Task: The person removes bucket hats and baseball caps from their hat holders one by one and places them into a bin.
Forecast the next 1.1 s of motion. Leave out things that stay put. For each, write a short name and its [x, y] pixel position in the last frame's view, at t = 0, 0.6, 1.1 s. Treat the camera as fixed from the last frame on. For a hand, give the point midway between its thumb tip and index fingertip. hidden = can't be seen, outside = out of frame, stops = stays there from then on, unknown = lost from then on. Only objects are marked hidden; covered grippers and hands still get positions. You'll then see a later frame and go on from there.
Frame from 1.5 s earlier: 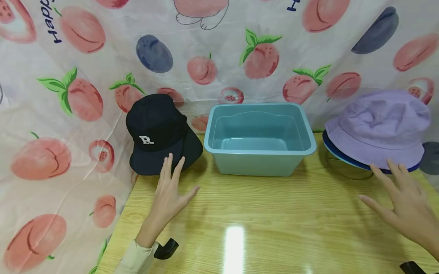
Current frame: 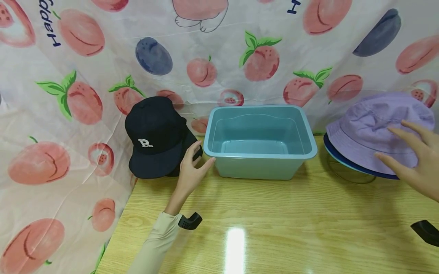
right hand: [385, 142] [388, 118] [391, 105]

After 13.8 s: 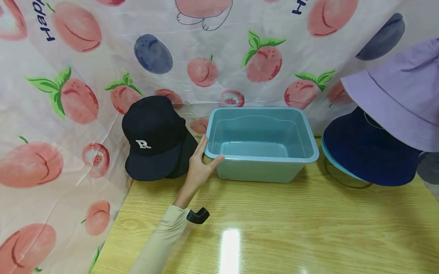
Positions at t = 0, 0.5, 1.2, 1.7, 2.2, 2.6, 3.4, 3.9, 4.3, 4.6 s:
lavender bucket hat: hidden hidden [343, 77] [294, 90] [276, 107] [270, 117] [261, 133] [256, 140] [253, 145] [252, 147]

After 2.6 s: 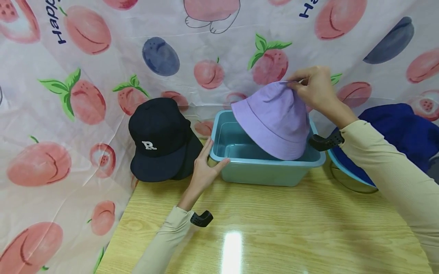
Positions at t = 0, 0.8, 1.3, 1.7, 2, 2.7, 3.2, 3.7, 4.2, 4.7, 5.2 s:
lavender bucket hat: [276, 119] [267, 134] [261, 142] [258, 147] stops
right hand: [288, 81] [278, 108] [268, 120] [266, 129] [265, 133] [267, 135] [272, 129] [287, 117] [306, 109] [325, 108] [340, 109]

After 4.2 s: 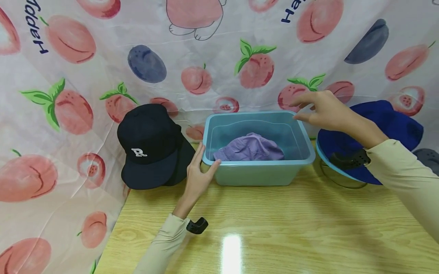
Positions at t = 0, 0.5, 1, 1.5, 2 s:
right hand: [292, 112] [310, 110] [325, 111] [341, 108] [358, 114]

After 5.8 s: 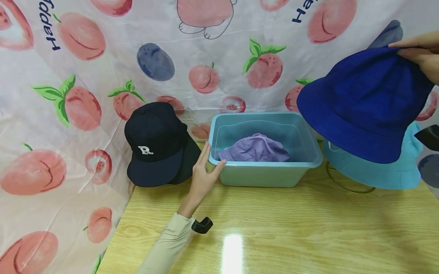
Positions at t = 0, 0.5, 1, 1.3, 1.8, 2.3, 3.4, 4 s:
dark blue bucket hat: hidden [340, 105] [316, 116] [305, 122] [291, 126] [276, 125] [258, 125] [255, 131]

